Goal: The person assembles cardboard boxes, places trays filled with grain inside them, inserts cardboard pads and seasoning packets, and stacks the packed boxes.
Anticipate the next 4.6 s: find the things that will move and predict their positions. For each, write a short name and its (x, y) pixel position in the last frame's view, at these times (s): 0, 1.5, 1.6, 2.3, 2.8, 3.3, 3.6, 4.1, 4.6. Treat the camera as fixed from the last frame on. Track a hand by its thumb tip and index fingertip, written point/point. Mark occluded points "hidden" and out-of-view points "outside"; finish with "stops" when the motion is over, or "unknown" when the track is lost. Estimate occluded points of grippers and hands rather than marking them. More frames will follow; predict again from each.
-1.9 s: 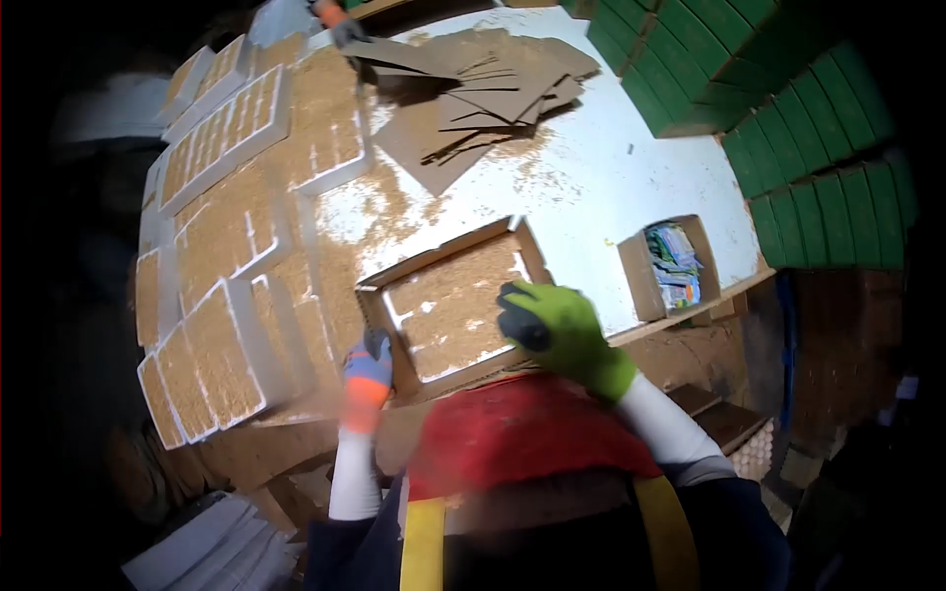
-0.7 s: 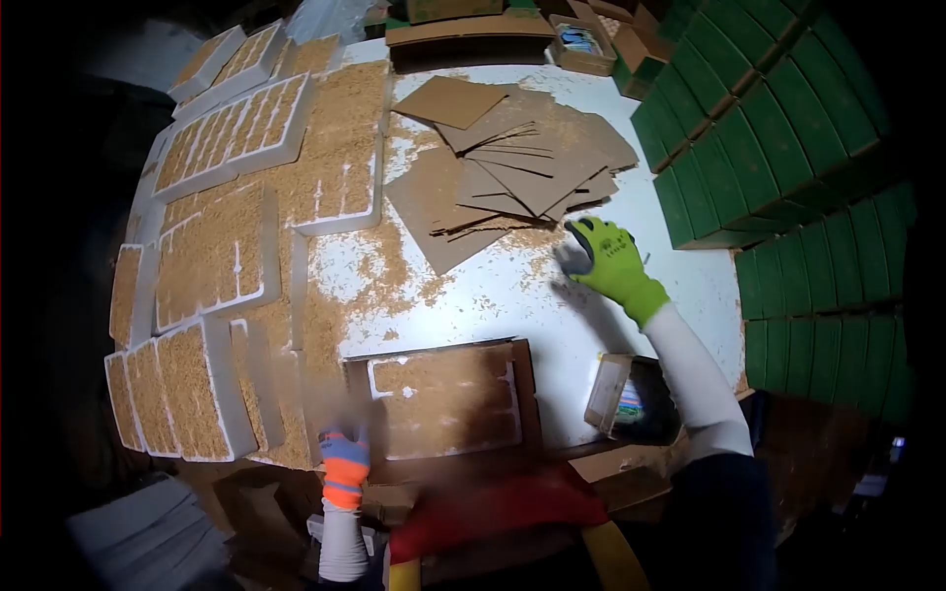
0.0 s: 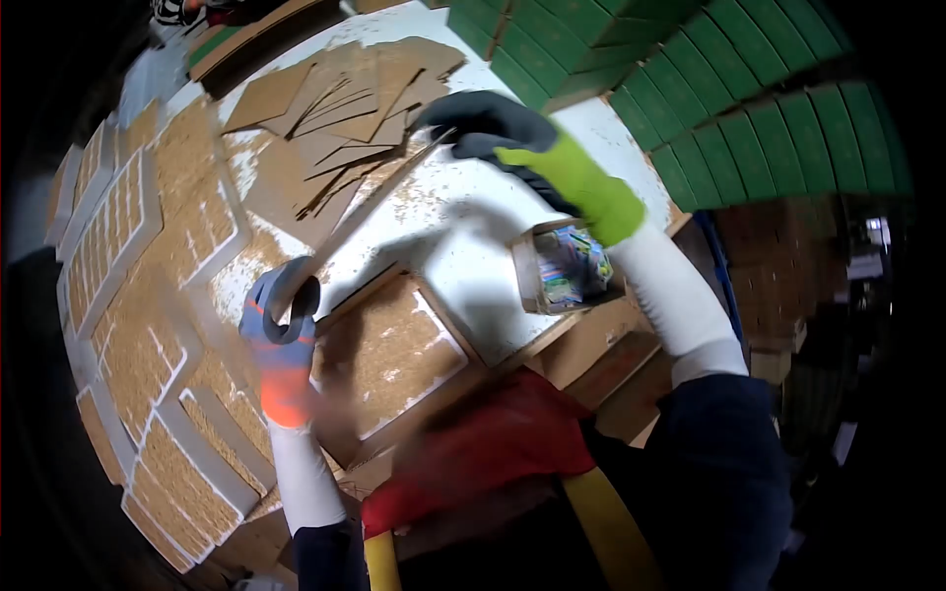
green and brown cardboard box: (393, 362) (393, 362) (372, 366) (394, 249) (559, 162) (565, 153) stops
brown cardboard pad: (370, 207) (374, 377) (374, 377) (413, 244) (567, 162) hidden hidden hidden hidden
left hand: (301, 293)/(290, 268) (297, 439)/(277, 423) (340, 415)/(323, 395) (347, 309)/(350, 294) (516, 221)/(512, 199) (403, 447)/(387, 442) (428, 496)/(414, 491) (525, 512)/(524, 508) (572, 486)/(572, 481)
right hand: (487, 144)/(464, 120) (454, 335)/(442, 316) (424, 366)/(407, 347) (460, 232)/(461, 189) (613, 156)/(608, 146) (558, 73)/(550, 48) (329, 391)/(304, 383) (414, 576)/(411, 580) (433, 513)/(430, 508)

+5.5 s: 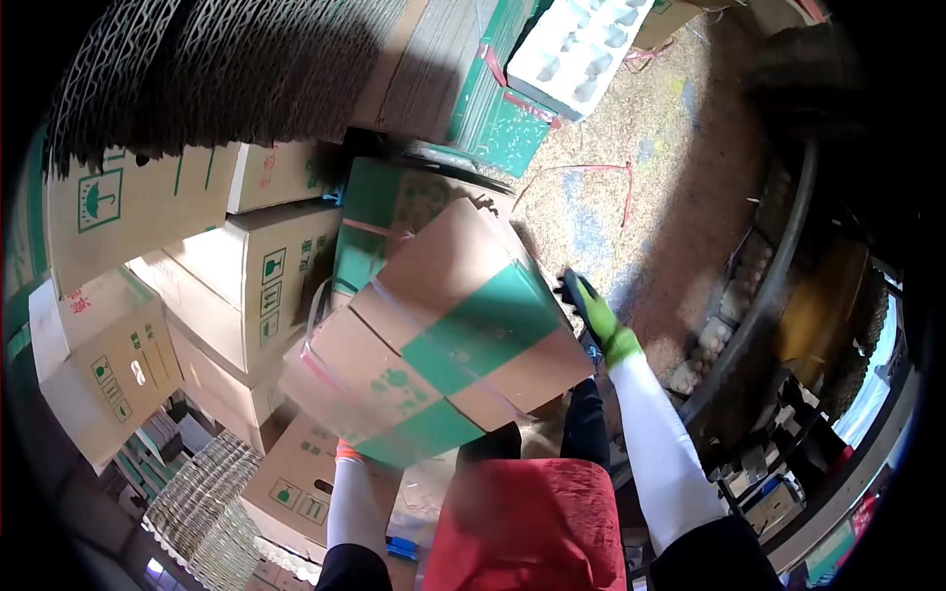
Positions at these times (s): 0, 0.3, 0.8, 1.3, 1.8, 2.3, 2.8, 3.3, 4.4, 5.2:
bundle of flattened green and brown boxes: (436, 337) (457, 379) (609, 521) (763, 548) (776, 582) (780, 553) (788, 582) stops
red and white plastic straps: (333, 377) (342, 417) (414, 578) outside outside outside outside outside hidden hidden
left hand: (358, 389)/(365, 378) (354, 423)/(360, 409) (458, 521)/(457, 466) outside/(722, 585) outside outside outside outside unknown
right hand: (564, 279)/(555, 289) (590, 320)/(580, 303) (730, 573)/(752, 547) unknown

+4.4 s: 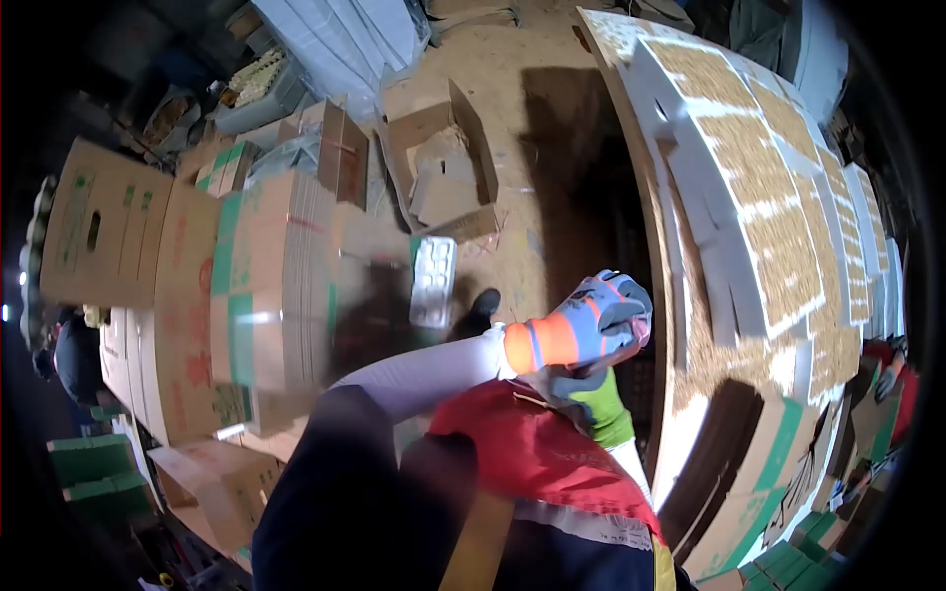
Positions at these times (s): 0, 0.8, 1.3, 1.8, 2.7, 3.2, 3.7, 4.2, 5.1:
bundle of flattened green and brown boxes: (746, 480) (746, 480) (746, 480) (746, 480) (722, 492) (721, 499) (735, 506) (739, 535) (739, 535)
red and white plastic straps: (639, 328) (358, 90) hidden hidden hidden hidden hidden hidden hidden
green and brown cardboard box: hidden hidden hidden (785, 501) (749, 518) (745, 528) (758, 540) hidden (792, 542)
left hand: (626, 328)/(634, 315) (322, 90)/(317, 89) (323, 120)/(321, 115) (719, 373)/(737, 374) (756, 400)/(745, 401) (728, 399)/(736, 378) (722, 458)/(758, 415) (825, 483)/(835, 476) (829, 512)/(822, 517)
right hand: (558, 380)/(566, 345) (543, 158)/(555, 141) (546, 252)/(563, 247) (635, 513)/(639, 516) (669, 579)/(673, 565) outside/(654, 581) (680, 574)/(684, 588) unknown

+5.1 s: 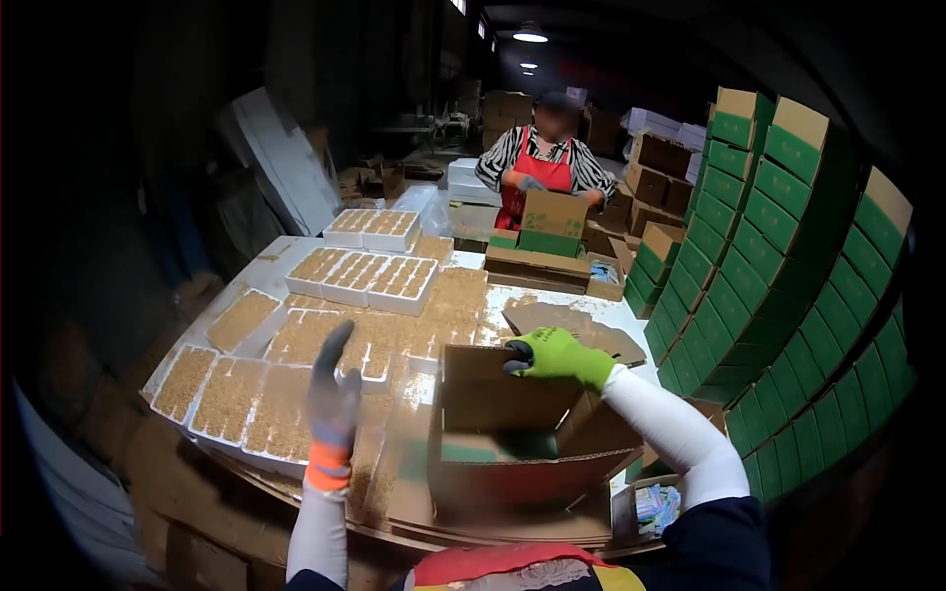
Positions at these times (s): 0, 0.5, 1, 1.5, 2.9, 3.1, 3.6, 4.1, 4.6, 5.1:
green and brown cardboard box: (525, 436) (519, 414) (490, 431) (507, 394) (498, 466) (522, 476) (526, 525) (465, 441) (520, 464) (526, 461)
white foam tray of grain: (284, 411) (284, 411) (284, 411) (284, 411) (311, 399) (394, 379) (541, 446) (534, 448) (526, 467) (520, 478)
left hand: (464, 416)/(491, 408) (492, 428)/(505, 415) (497, 412)/(459, 361) (508, 459)/(466, 393) (458, 460)/(443, 445) (449, 469)/(451, 449) (452, 469)/(447, 448) (451, 453)/(446, 436) (447, 478)/(448, 458) (446, 472)/(448, 462)
right hand: (504, 371)/(509, 349) (585, 478)/(566, 432) (551, 332)/(553, 296) (613, 405)/(596, 419) (327, 366)/(346, 362) (450, 348)/(463, 361) (610, 438)/(611, 428) (606, 445)/(607, 445) (576, 463)/(597, 460) (568, 475)/(584, 463)

